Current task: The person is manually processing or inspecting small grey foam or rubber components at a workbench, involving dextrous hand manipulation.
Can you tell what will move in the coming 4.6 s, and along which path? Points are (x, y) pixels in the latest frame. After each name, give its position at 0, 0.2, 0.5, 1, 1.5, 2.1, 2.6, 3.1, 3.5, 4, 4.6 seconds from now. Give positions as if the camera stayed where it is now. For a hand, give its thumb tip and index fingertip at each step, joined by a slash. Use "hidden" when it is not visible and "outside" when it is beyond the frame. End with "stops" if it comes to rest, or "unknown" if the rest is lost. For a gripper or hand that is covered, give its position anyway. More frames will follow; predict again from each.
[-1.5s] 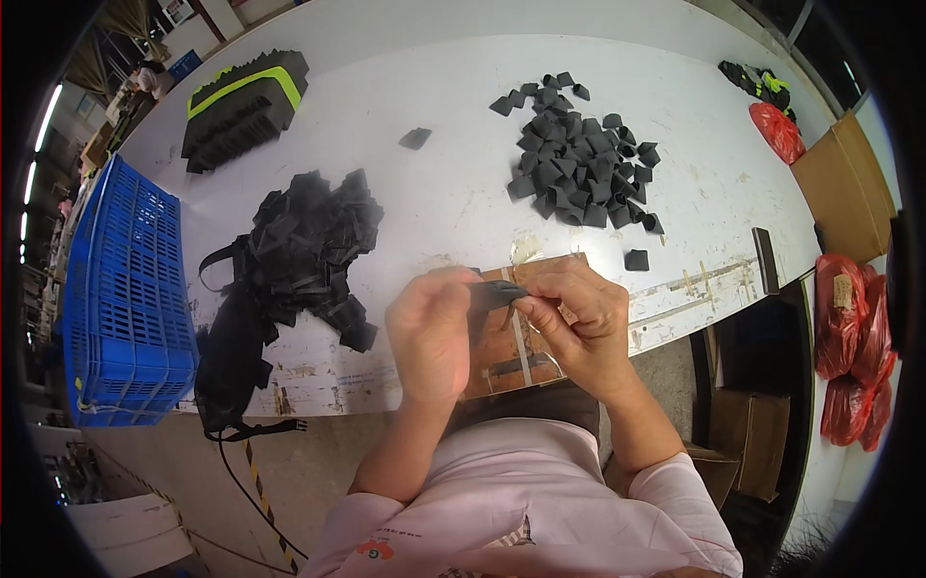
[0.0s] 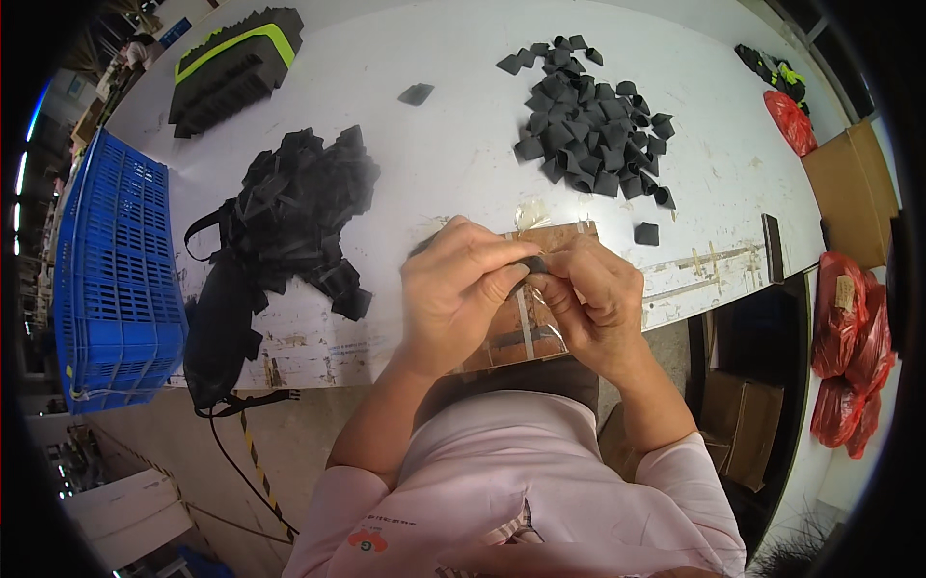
small dark grey fabric pocket: hidden hidden hidden (468, 282) (498, 310) (509, 311) (531, 297) (525, 284) (530, 275) (533, 272) (499, 263)
left hand: (522, 271)/(530, 253) (524, 267)/(531, 250) (493, 253)/(486, 241) (464, 300)/(479, 293) (490, 329)/(485, 315) (497, 310)/(496, 301) (490, 291)/(499, 268) (501, 274)/(511, 258) (522, 272)/(508, 222) (500, 259)/(508, 248) (446, 250)/(464, 252)
right hand: (536, 279)/(549, 275) (530, 279)/(547, 277) (553, 252)/(561, 263) (506, 308)/(493, 325) (511, 301)/(502, 314) (521, 313)/(521, 301) (563, 262)/(549, 291) (538, 243)/(537, 278) (556, 265)/(549, 252) (520, 290)/(542, 261) (521, 282)/(537, 274)

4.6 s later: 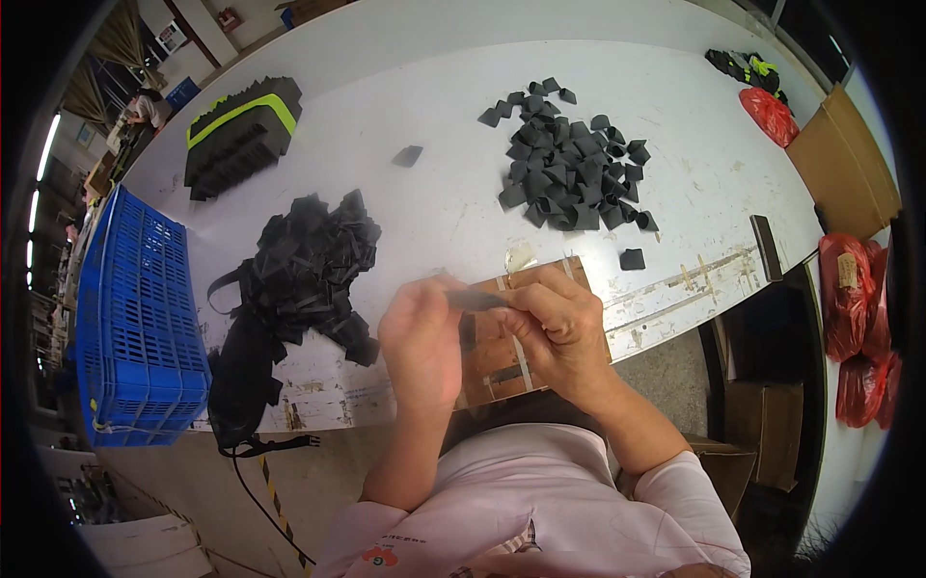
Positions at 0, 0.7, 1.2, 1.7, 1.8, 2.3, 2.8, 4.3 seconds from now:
small dark grey fabric pocket: (476, 301) (511, 295) (511, 294) hidden hidden hidden hidden hidden
small dark grey fabric pocket: hidden hidden hidden hidden hidden (448, 345) (455, 351) (502, 309)
small dark grey fabric pocket: (362, 351) (362, 351) (362, 351) (362, 351) (372, 355) (382, 330) stops
left hand: (430, 294)/(446, 294) (504, 300)/(507, 287) (504, 295)/(495, 298) (362, 355)/(345, 351) (368, 351)/(361, 352) (419, 351)/(414, 347) (449, 355)/(446, 354) (486, 304)/(485, 274)
right hand: (498, 315)/(511, 306) (506, 314)/(507, 301) (528, 310)/(523, 304) (503, 355)/(514, 379) (476, 367)/(490, 387) (448, 358)/(465, 357) (463, 374)/(471, 360) (522, 290)/(527, 297)

